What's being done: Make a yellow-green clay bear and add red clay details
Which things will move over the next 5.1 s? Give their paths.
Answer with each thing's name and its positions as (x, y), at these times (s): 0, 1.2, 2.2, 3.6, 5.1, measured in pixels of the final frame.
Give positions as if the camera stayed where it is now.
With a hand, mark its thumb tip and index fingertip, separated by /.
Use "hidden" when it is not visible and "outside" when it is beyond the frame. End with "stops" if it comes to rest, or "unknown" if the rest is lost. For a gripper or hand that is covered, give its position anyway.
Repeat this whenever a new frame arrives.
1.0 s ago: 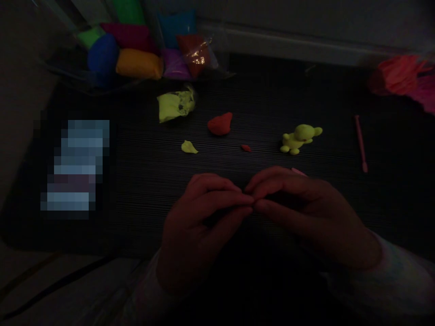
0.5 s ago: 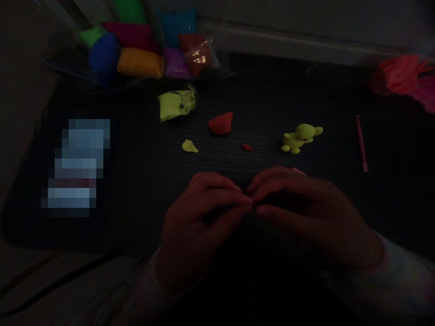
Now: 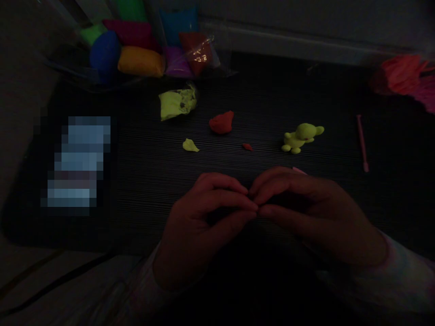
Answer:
yellow-green clay bear: (301, 137) (301, 137) (301, 137) (338, 162) (338, 164)
thin red clay strip: (258, 210) (261, 211) (283, 205) (342, 169) (334, 170)
left hand: (247, 213)/(255, 208) (246, 214)/(255, 210) (240, 199)/(245, 180) (321, 180)/(335, 126) (325, 182)/(344, 139)
right hand: (261, 213)/(253, 206) (264, 219)/(252, 207) (287, 211)/(286, 208) (341, 176)/(344, 174) (340, 175)/(344, 173)

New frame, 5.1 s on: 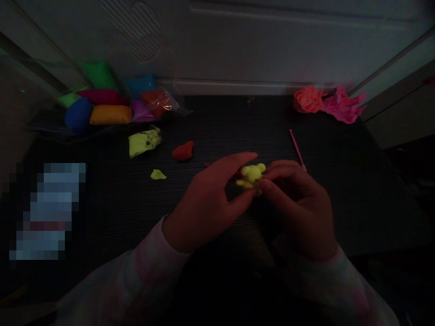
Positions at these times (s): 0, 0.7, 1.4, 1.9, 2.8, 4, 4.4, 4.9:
yellow-green clay bear: (251, 178) (253, 179) (254, 181) (253, 180) (236, 166) (227, 153) (239, 158) (236, 160)
thin red clay strip: (258, 181) (260, 180) (262, 181) (253, 179) (243, 164) (240, 196) (247, 197) hidden
left hand: (254, 191)/(259, 158) (259, 195)/(258, 157) (258, 196)/(260, 157) (257, 193)/(256, 155) (244, 174)/(237, 151) (230, 161)/(230, 138) (237, 168)/(244, 145) (231, 166)/(234, 137)
right hand: (263, 184)/(264, 182) (267, 190)/(269, 186) (268, 189)/(265, 182) (286, 182)/(282, 178) (250, 169)/(246, 163) (245, 198)/(240, 200) (256, 204)/(245, 199) (263, 206)/(252, 193)

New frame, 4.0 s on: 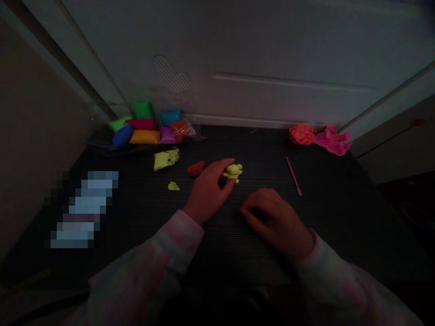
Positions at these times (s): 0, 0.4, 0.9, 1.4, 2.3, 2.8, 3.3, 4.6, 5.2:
yellow-green clay bear: (232, 173) (242, 178) stops
left hand: (234, 180)/(235, 161) (240, 186)/(246, 167) (235, 183)/(239, 161) (212, 217)/(212, 216) (199, 166)/(201, 158) (202, 173)/(203, 171) (199, 171)/(198, 176) (208, 180)/(213, 171) (207, 177)/(209, 170)
right hand: (245, 212)/(242, 213) (255, 219)/(246, 214) (261, 222)/(252, 209) (261, 224)/(253, 216) (264, 224)/(256, 217) (264, 223)/(256, 217) (265, 221)/(256, 215) (256, 231)/(243, 220) (260, 217)/(251, 211)

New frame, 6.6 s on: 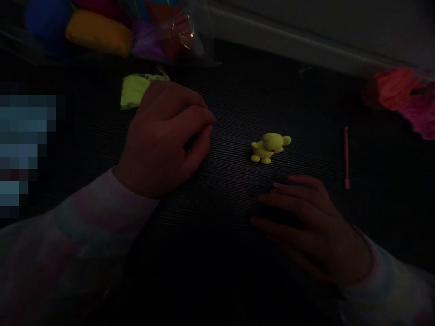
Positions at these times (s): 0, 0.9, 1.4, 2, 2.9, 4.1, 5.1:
pink plastic clay knife: hidden hidden hidden hidden hidden (295, 221) (264, 211)
right hand: (272, 236)/(254, 224) (269, 230)/(252, 213) (267, 239)/(250, 215) (264, 243)/(247, 216) (264, 239)/(248, 207) (302, 250)/(296, 223) (265, 230)/(263, 217)

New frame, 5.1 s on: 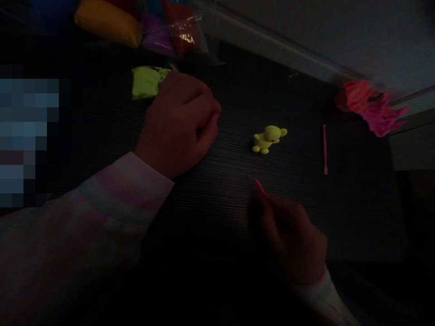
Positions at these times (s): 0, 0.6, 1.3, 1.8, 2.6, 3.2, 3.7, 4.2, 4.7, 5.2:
pink plastic clay knife: (263, 193) (258, 195) (259, 196) (258, 196) (256, 195) (257, 199) (255, 198) (259, 213) (285, 185) (292, 187)
right hand: (264, 209)/(262, 198) (262, 211)/(258, 203) (260, 211)/(258, 200) (262, 209)/(258, 202) (264, 209)/(259, 204) (265, 213)/(259, 203) (264, 213)/(260, 206) (266, 229)/(258, 213) (285, 197)/(285, 188) (288, 189)/(283, 182)

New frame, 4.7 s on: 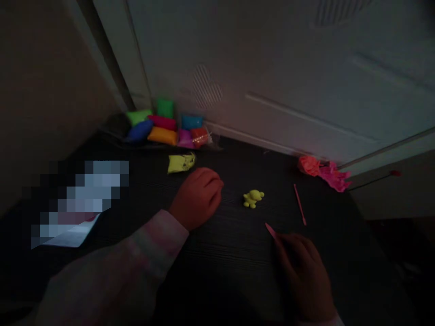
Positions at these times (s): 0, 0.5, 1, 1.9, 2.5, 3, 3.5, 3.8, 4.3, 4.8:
yellow-green clay bear: (253, 198) (253, 198) (253, 198) (242, 204) (240, 200) (242, 199) (243, 200) (242, 207) stops
pink plastic clay knife: (274, 235) (278, 236) (282, 238) (285, 238) (285, 238) (285, 238) (285, 238) (285, 238) (285, 238) hidden
thin red clay strip: hidden hidden hidden hidden hidden hidden (257, 247) (262, 239) (263, 213) (255, 212)
left hand: (220, 190)/(225, 188) (217, 189)/(223, 187) (242, 207)/(242, 175) (242, 212)/(243, 183) (242, 209)/(243, 183) (243, 208)/(245, 183) (244, 211)/(245, 185) (243, 219)/(245, 190) (242, 219)/(245, 190) (242, 214)/(243, 188)
right hand: (277, 247)/(277, 237) (277, 239)/(273, 232) (279, 238)/(273, 231) (255, 250)/(252, 242) (258, 246)/(255, 242) (256, 252)/(253, 246) (259, 251)/(256, 248) (264, 236)/(262, 238) (263, 216)/(260, 217) (261, 217)/(255, 214)

